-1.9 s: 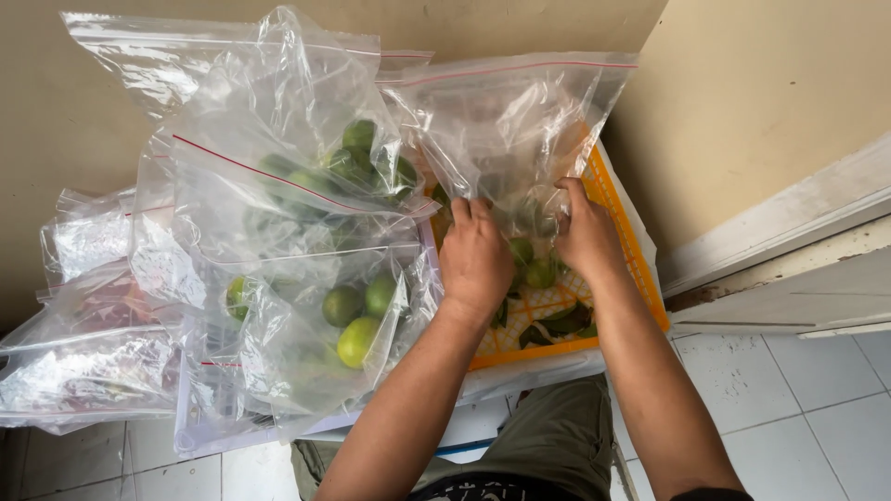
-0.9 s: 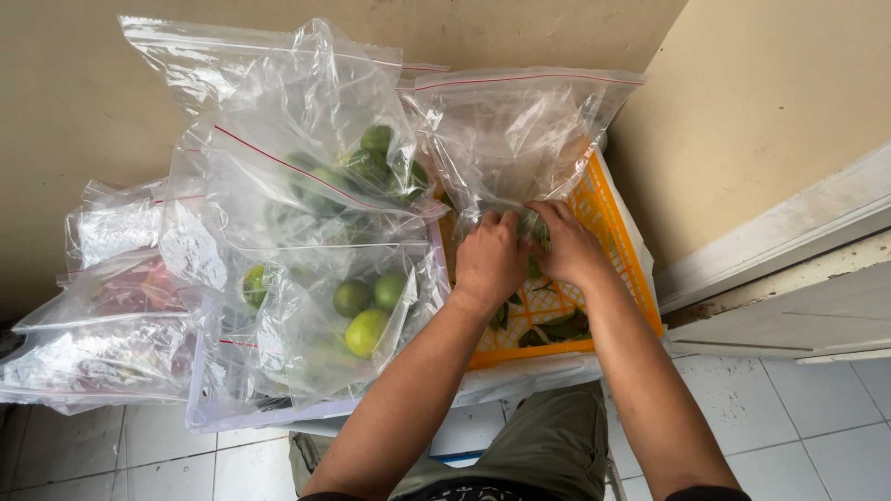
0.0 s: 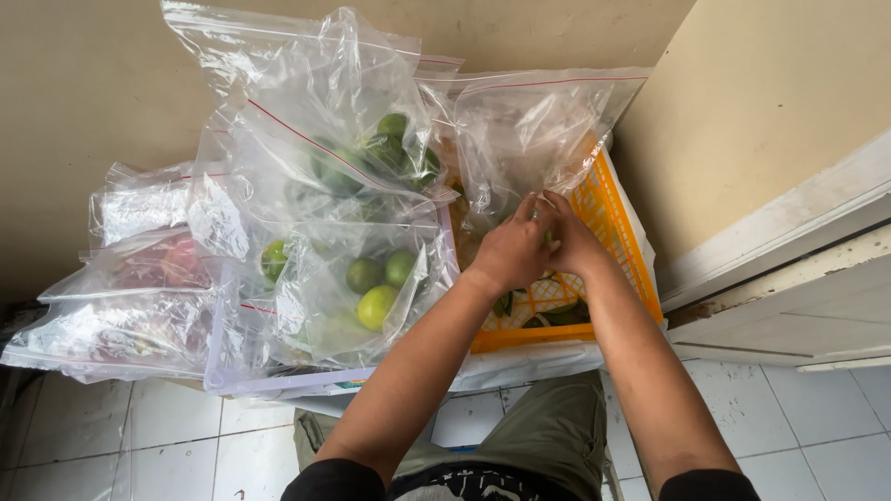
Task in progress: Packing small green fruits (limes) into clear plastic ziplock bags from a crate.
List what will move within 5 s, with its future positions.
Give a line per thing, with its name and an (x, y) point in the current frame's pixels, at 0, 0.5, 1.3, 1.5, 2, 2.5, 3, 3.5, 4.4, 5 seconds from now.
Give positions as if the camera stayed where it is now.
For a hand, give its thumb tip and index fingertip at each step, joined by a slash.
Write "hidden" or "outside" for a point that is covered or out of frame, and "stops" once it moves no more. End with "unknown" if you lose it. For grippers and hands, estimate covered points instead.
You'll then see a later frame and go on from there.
left hand: (557, 247)/(553, 222) (550, 291)/(558, 264) (327, 341)/(316, 301) (308, 327)/(302, 284) (319, 292)/(319, 267) (314, 300)/(314, 274) (312, 305)/(305, 291) (311, 303)/(304, 290) (306, 323)/(305, 302) (309, 322)/(263, 275)
right hand: (534, 253)/(529, 203) (541, 243)/(529, 215) (459, 253)/(456, 235) (346, 339)/(315, 285) (348, 307)/(331, 249) (348, 314)/(330, 255) (337, 309)/(321, 262) (338, 314)/(319, 270) (486, 299)/(488, 256) (498, 297)/(506, 249)

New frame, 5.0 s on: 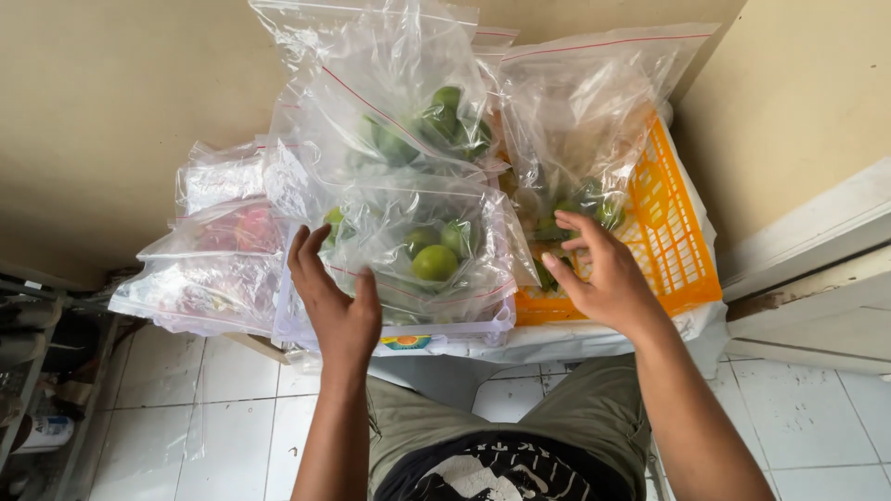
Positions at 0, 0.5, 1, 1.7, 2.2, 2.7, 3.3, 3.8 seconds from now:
clear ziplock bag of limes: (585, 139) (585, 139) (583, 147) (601, 150) (598, 130) (590, 113) stops
clear ziplock bag of limes: (425, 250) (425, 250) (425, 250) (425, 250) (425, 250) (425, 250) (418, 242) (492, 220)
left hand: (367, 274)/(328, 228) (342, 294)/(334, 239) (477, 323)/(500, 304) (558, 201)/(537, 198) (582, 142)/(543, 112) (385, 244)/(373, 211) (374, 262)/(317, 247) (439, 258)/(429, 267)
right hand: (546, 261)/(555, 215) (508, 209)/(515, 199) (550, 236)/(570, 218) (567, 237)/(560, 213) (607, 161)/(621, 113) (492, 294)/(494, 188) (484, 220)/(474, 206) (586, 191)/(579, 194)

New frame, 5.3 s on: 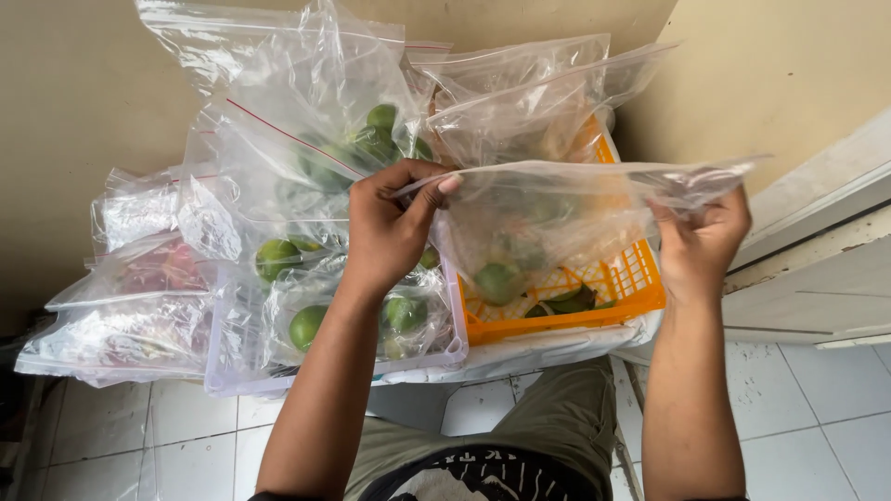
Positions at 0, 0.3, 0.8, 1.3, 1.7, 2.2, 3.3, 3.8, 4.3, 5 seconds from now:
clear ziplock bag of limes: (550, 230) (545, 211) (554, 201) (562, 154) (556, 148) (537, 148) (442, 170) stops
clear ziplock bag of limes: (323, 122) (323, 122) (323, 122) (323, 122) (323, 122) (323, 122) (323, 122) (333, 134) (338, 133) (369, 158)
left hand: (454, 178)/(454, 186) (504, 247)/(462, 173) (457, 199)/(437, 230) (470, 99)/(477, 112) (481, 128)/(465, 117) (444, 122)/(447, 110) (246, 262)/(172, 239) (257, 258)/(203, 236) (330, 204)/(272, 172) (302, 210)/(337, 210)
right hand: (647, 194)/(688, 180) (623, 200)/(627, 206) (633, 200)/(646, 188) (659, 147)/(665, 143) (626, 154)/(662, 139) (625, 148)/(668, 125) (355, 225)/(361, 177) (374, 213)/(376, 197) (386, 176)/(407, 137) (455, 186)/(448, 168)

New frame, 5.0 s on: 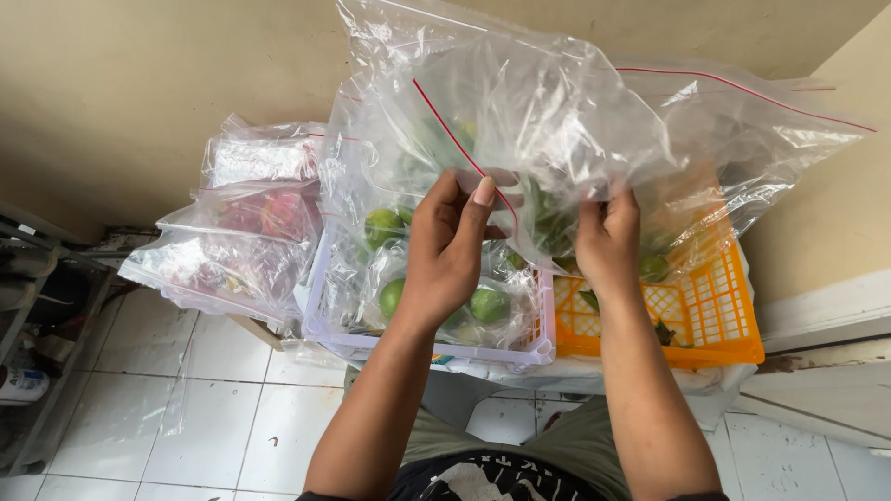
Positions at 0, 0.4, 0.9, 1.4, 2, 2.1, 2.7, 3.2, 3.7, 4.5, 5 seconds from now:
clear ziplock bag of limes: (536, 146) (548, 203) (645, 229) (655, 198) (509, 170) (489, 173) (414, 173) (451, 168) (450, 203) (470, 204) (545, 180)
left hand: (489, 179)/(510, 187) (527, 191)/(536, 208) (656, 216)/(672, 221) (566, 315)/(539, 250) (435, 238)/(431, 256) (418, 236)/(431, 234) (491, 300)/(459, 239) (455, 249)/(431, 227) (428, 248)/(428, 221) (396, 240)/(389, 205) (435, 188)/(448, 158)
right hand: (588, 192)/(585, 174) (619, 244)/(666, 209) (612, 269)/(627, 239) (664, 220)/(671, 189) (509, 269)/(545, 216) (522, 278)/(534, 223) (518, 216)/(511, 185) (513, 232)/(519, 210) (528, 244)/(532, 241) (536, 254)/(541, 239) (677, 222)/(679, 217)

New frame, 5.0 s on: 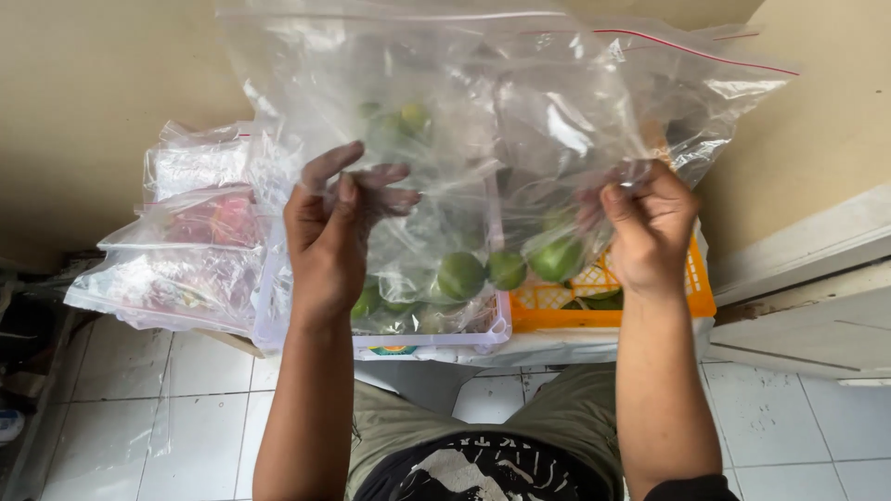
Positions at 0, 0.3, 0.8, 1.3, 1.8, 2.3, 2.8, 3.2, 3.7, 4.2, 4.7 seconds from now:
clear ziplock bag of limes: (459, 160) (644, 156) (631, 152) (607, 164) (615, 159) (632, 93) stops
clear ziplock bag of limes: (381, 152) (381, 152) (381, 152) (381, 152) (381, 152) (381, 152) (380, 154) (377, 156) (416, 186) (461, 211) (468, 215)
left hand: (347, 180)/(358, 147) (552, 138)/(575, 111) (542, 107)/(556, 107) (530, 191)/(527, 180) (527, 154)/(508, 134) (320, 189)/(293, 173) (329, 208)/(301, 186) (334, 234)/(294, 196) (425, 234)/(341, 134) (421, 226)/(410, 234) (423, 250)/(361, 195)
right hand: (603, 188)/(605, 183) (746, 179)/(769, 175) (709, 162)/(721, 157) (688, 180)/(703, 176) (701, 186)/(754, 167) (465, 211)/(460, 178) (438, 207)/(437, 196) (441, 232)/(447, 239) (511, 269)/(513, 275) (509, 226)/(498, 196) (511, 214)/(506, 188)

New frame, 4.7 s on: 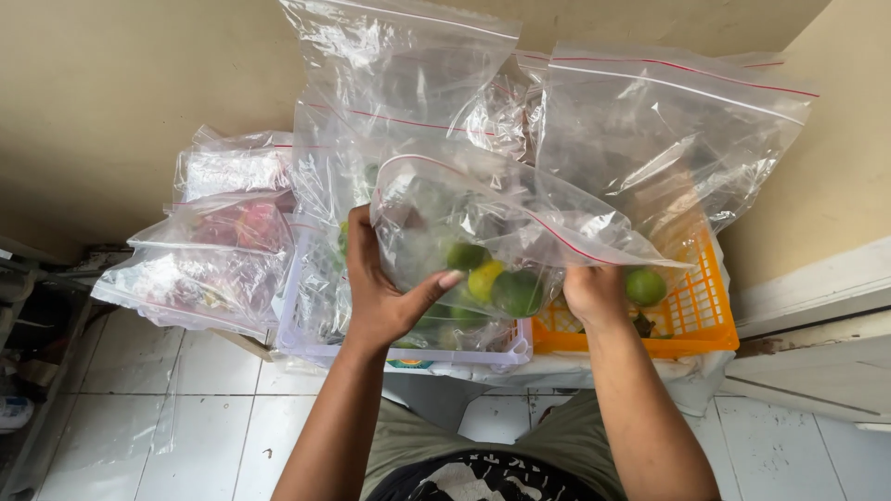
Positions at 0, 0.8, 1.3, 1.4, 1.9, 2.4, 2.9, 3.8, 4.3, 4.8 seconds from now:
clear ziplock bag of limes: (501, 237) (548, 203) (692, 235) (659, 251) (645, 245) (648, 244) (645, 232) (635, 230) stops
clear ziplock bag of limes: (397, 197) (397, 197) (397, 197) (397, 197) (397, 197) (397, 197) (397, 197) (397, 197) (413, 212) (407, 173)
left hand: (460, 269)/(402, 212) (471, 246)/(454, 253) (599, 262)/(592, 263) (599, 279)/(576, 273) (583, 208)/(580, 220) (585, 264)/(563, 262) (565, 206)/(556, 206) (363, 213)/(302, 174) (334, 258)/(326, 239) (337, 218)/(305, 237)
right hand: (539, 237)/(535, 211) (581, 229)/(582, 228) (739, 226)/(748, 218) (699, 249)/(715, 233) (706, 247)/(736, 227) (756, 225)/(750, 224) (750, 229)/(797, 233) (392, 260)/(429, 156) (429, 305)/(455, 262) (487, 224)/(500, 182)

